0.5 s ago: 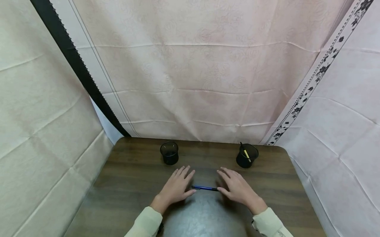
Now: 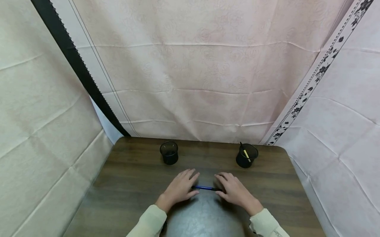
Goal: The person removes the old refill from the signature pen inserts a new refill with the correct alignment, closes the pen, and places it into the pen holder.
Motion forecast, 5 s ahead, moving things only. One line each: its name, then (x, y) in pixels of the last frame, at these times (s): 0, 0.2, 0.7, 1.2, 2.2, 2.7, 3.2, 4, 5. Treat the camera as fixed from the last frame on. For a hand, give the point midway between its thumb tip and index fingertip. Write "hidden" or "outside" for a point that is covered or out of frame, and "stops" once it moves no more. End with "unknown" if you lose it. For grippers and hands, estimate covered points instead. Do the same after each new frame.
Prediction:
blue pen barrel: (202, 188) (202, 188) (202, 188) (206, 188) (207, 188) (206, 188) (207, 182) (207, 174) (209, 167)
black pen grip section: (216, 189) (216, 189) (216, 189) (214, 189) (214, 189) (214, 188) (216, 183) (219, 175) (222, 167)
left hand: (198, 183) (199, 184) (200, 186) (202, 188) (202, 187) (202, 186) (202, 182) (202, 175) (205, 168)
right hand: (214, 183) (213, 186) (211, 191) (212, 191) (213, 189) (212, 189) (214, 183) (216, 175) (218, 168)

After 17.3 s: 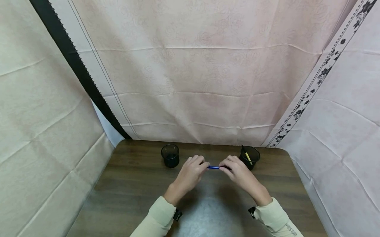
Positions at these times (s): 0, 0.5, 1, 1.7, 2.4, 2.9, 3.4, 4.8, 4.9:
black pen grip section: (224, 167) (224, 167) (224, 168) (224, 167) (225, 167) (226, 167) (227, 167) (234, 166) (234, 166)
right hand: (218, 168) (218, 168) (218, 169) (218, 169) (218, 168) (220, 169) (221, 167) (229, 167) (229, 167)

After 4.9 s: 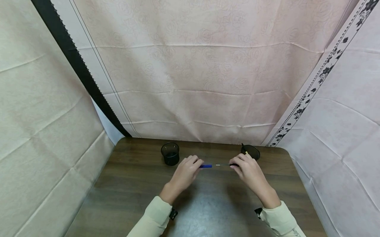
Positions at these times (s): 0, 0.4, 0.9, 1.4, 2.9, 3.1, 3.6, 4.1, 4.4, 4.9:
blue pen barrel: (205, 166) (205, 169) (207, 174) (205, 182) (203, 188) stops
left hand: (202, 167) (202, 170) (204, 175) (203, 182) (200, 189) (200, 189) (200, 190) (200, 188) (200, 182) (200, 175)

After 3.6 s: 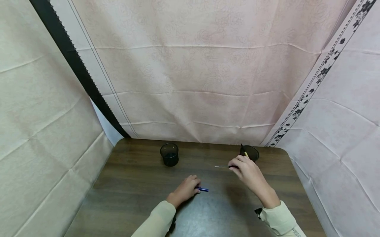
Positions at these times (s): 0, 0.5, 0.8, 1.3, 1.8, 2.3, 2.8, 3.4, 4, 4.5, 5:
left hand: (199, 190) (199, 188) (199, 182) (200, 175) (204, 170) (209, 167) (213, 167) (218, 168) (216, 169) (213, 167) (210, 165)

